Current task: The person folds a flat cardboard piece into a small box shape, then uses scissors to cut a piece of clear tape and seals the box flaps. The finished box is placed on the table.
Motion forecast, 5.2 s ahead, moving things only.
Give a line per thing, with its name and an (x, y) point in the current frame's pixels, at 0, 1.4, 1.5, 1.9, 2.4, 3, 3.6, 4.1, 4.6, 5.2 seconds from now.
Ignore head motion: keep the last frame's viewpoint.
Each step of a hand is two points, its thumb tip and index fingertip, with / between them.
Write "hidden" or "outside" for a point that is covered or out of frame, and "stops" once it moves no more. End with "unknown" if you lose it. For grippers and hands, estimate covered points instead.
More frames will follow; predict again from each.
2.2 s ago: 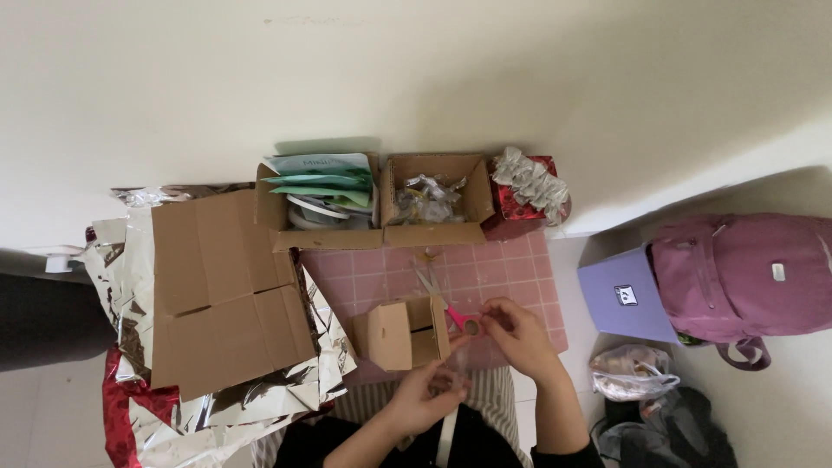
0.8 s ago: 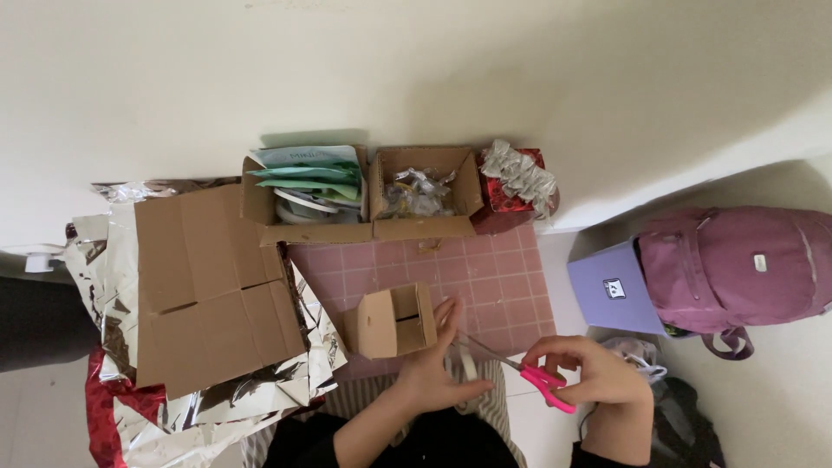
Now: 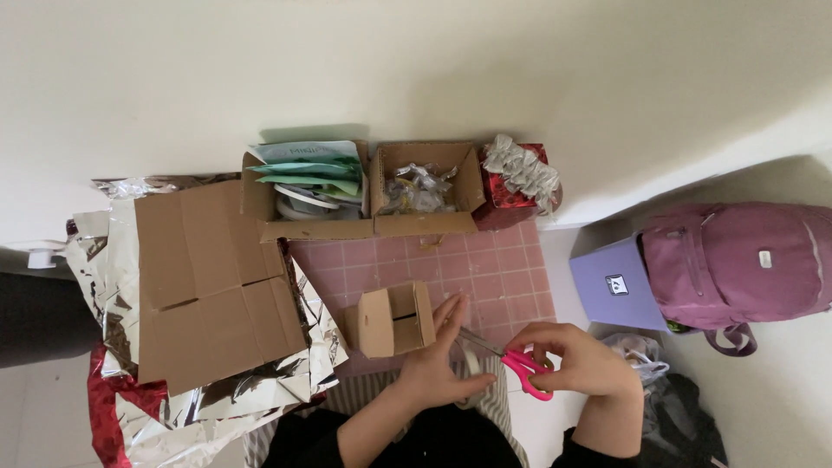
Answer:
pink-handled scissors: (507, 356) (472, 301) (473, 301) (475, 299) (475, 299) (463, 299) stops
roll of clear tape: (471, 364) (458, 314) (459, 313) (458, 310) (452, 301) stops
piece of clear tape: hidden hidden hidden hidden hidden (471, 322) (425, 423) hidden hidden hidden
left hand: (492, 377)/(462, 296) (470, 324)/(431, 283) (474, 324)/(434, 286) (469, 322)/(461, 295) (446, 311)/(438, 287) (478, 351)/(472, 320) outside/(408, 434) (363, 385)/(364, 339) (368, 348)/(359, 314) (371, 330)/(360, 300)
right hand: (530, 379)/(507, 361) (475, 327)/(477, 306) (477, 326)/(477, 305) (477, 328)/(478, 303) (474, 325)/(478, 302) (471, 330)/(466, 322) (443, 412)/(435, 414) (411, 386)/(485, 323) (398, 359)/(394, 314) (412, 341)/(457, 305)

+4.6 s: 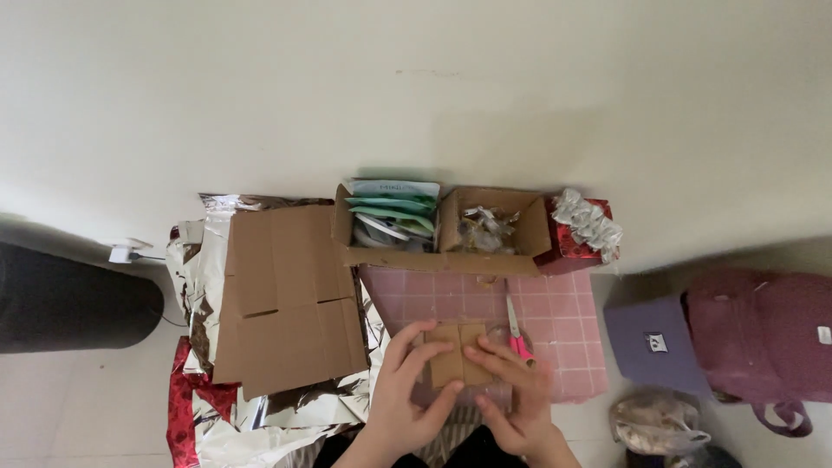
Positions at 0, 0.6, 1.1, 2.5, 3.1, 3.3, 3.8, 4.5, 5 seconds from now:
small cardboard box: (459, 355) (458, 370) (459, 372) stops
left hand: (457, 381)/(450, 348) (457, 364)/(448, 335) (455, 356)/(443, 339) (459, 361)/(440, 346) stops
right hand: (478, 395)/(475, 352) (484, 379)/(539, 350) (483, 376)/(538, 351) (461, 339)/(461, 318) (456, 334)/(455, 319) (455, 335)/(452, 317) (457, 352)/(447, 311) (456, 331)/(451, 291) (444, 320)/(449, 302)

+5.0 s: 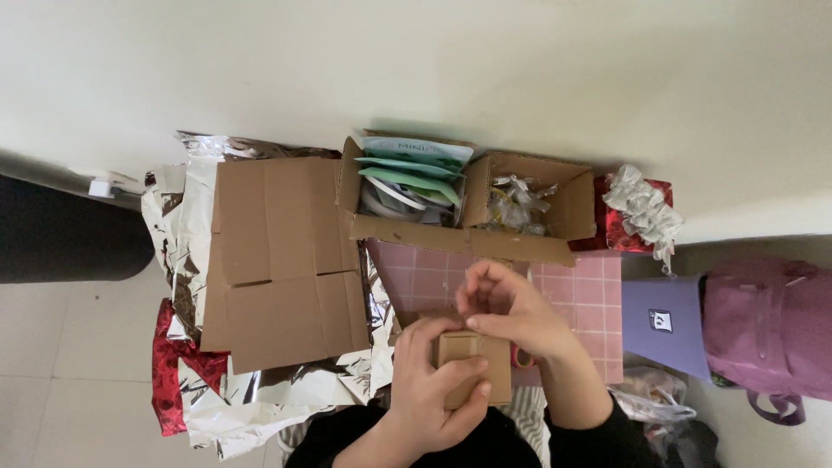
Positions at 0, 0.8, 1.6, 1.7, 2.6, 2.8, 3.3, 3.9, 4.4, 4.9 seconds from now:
small cardboard box: (473, 367) (469, 375) (472, 388) (473, 389) (478, 393) (478, 390) (478, 385) (481, 393) (481, 390) (487, 398)
piece of clear tape: (472, 342) (471, 368) hidden hidden hidden hidden hidden hidden hidden hidden
left hand: (483, 381)/(481, 363) (481, 391)/(464, 358) (476, 407)/(449, 373) (476, 407)/(449, 374) (466, 403)/(454, 386) (465, 400)/(460, 386) (469, 390)/(471, 372) (470, 398)/(469, 357) (471, 394)/(472, 372) (483, 414)/(476, 375)
right hand: (465, 322)/(472, 300) (518, 396)/(465, 351) (517, 392)/(474, 378) (511, 394)/(474, 366) (509, 397)/(476, 373) (512, 394)/(474, 361) (507, 386)/(493, 347) (514, 426)/(479, 396) (505, 424)/(481, 366) (507, 441)/(479, 400)

